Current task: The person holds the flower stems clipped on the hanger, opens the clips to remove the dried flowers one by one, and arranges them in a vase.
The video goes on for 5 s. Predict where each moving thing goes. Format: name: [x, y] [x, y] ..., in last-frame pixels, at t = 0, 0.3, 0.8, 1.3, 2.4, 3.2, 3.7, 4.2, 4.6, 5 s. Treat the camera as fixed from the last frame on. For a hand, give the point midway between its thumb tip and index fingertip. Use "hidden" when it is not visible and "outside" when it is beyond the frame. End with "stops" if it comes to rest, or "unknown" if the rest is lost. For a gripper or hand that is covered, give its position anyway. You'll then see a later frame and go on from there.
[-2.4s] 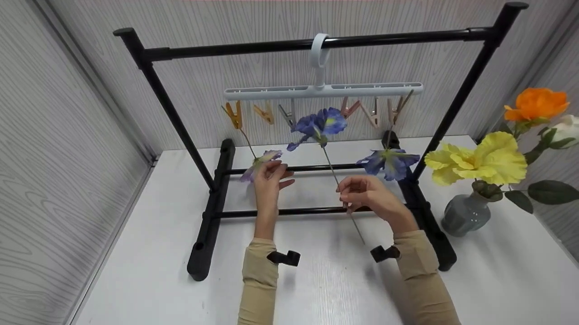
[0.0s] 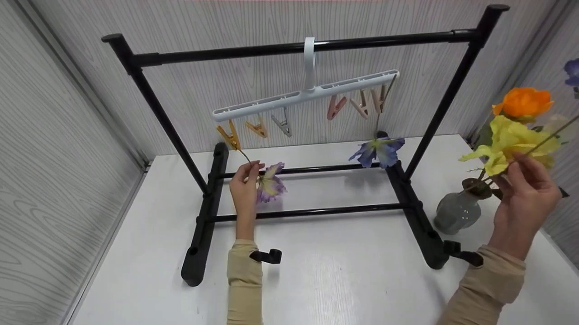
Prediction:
deep blue iris flower with stem: [570, 83] [571, 144] [573, 159] [569, 158] [570, 153] [549, 155] [538, 171] stops
lilac iris flower with stem: [269, 182] [271, 184] [271, 185] [271, 187] [271, 189] [272, 188] [273, 190] [275, 194] stops
right hand: [507, 152] [523, 156] [535, 160] [526, 162] [510, 165] [488, 178] [446, 190] [421, 182] [400, 178] [374, 162]

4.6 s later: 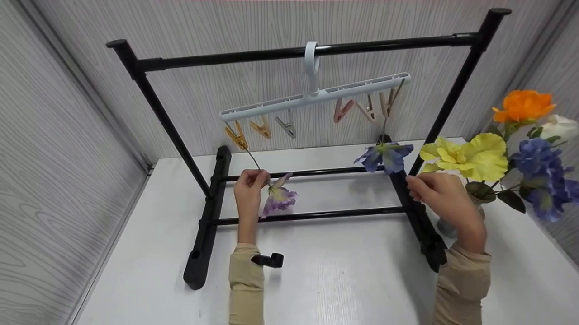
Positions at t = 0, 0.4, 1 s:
right hand: [403, 181] [378, 165] [330, 129]

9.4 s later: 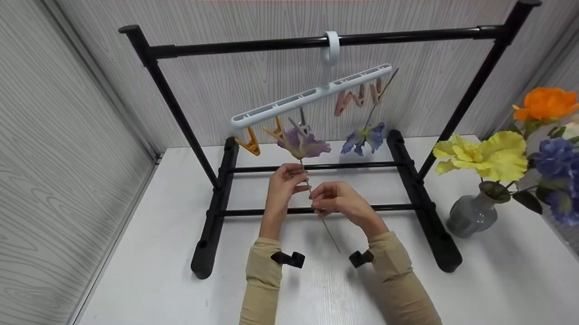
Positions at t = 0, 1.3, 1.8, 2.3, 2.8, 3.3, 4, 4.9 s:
lilac iris flower with stem: [301, 144] [397, 100] [437, 78] [527, 89] [577, 93] outside [575, 94] [519, 117]
right hand: [308, 198] [375, 174] [405, 163] [450, 159] [507, 155] [553, 153] [520, 148] [495, 160]

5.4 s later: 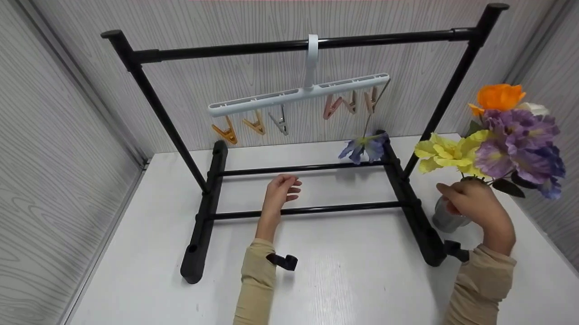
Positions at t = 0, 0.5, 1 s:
right hand: [439, 191] [392, 166] [372, 129]

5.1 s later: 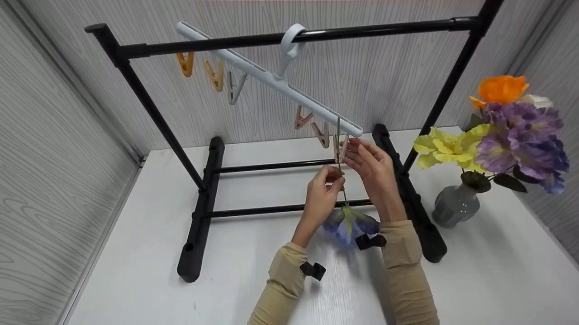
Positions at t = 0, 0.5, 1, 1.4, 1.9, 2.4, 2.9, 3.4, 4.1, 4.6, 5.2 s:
light blue iris flower with stem: [349, 222] [348, 218] [346, 221] [330, 226] [298, 235] [273, 233] [246, 200] [245, 187] [264, 154] [277, 135] [284, 136]
pale blue hanger with colored clips: [278, 82] [278, 82] [277, 82] [279, 84] [284, 82] [288, 83] [297, 84] [310, 86] stops
left hand: [340, 172] [340, 175] [342, 175] [340, 185] [312, 198] [288, 200] [288, 184] [290, 180] [290, 175] [282, 156] [284, 159]
right hand: [349, 139] [337, 137] [335, 143] [343, 143] [349, 141] [354, 139] [353, 135] [323, 175] [297, 189] [294, 196] [291, 193]

